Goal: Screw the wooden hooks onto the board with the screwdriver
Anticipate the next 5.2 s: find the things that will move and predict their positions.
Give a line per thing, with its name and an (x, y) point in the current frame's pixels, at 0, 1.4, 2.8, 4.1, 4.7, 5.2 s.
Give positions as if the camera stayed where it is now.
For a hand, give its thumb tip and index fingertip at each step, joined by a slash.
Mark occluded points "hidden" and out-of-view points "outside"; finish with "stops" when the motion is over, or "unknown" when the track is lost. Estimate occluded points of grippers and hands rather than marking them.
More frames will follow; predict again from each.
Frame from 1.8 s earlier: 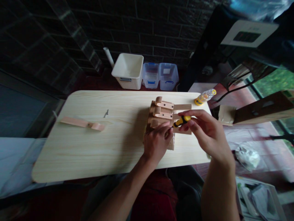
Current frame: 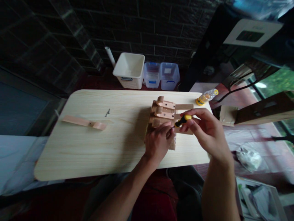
yellow and black screwdriver: (181, 121) (183, 121) (184, 121) (185, 123) stops
right hand: (186, 121)/(186, 117) (187, 122)/(187, 116) (184, 128)/(183, 116) (180, 130)/(192, 117) (182, 132)/(196, 120) (180, 132)/(196, 121)

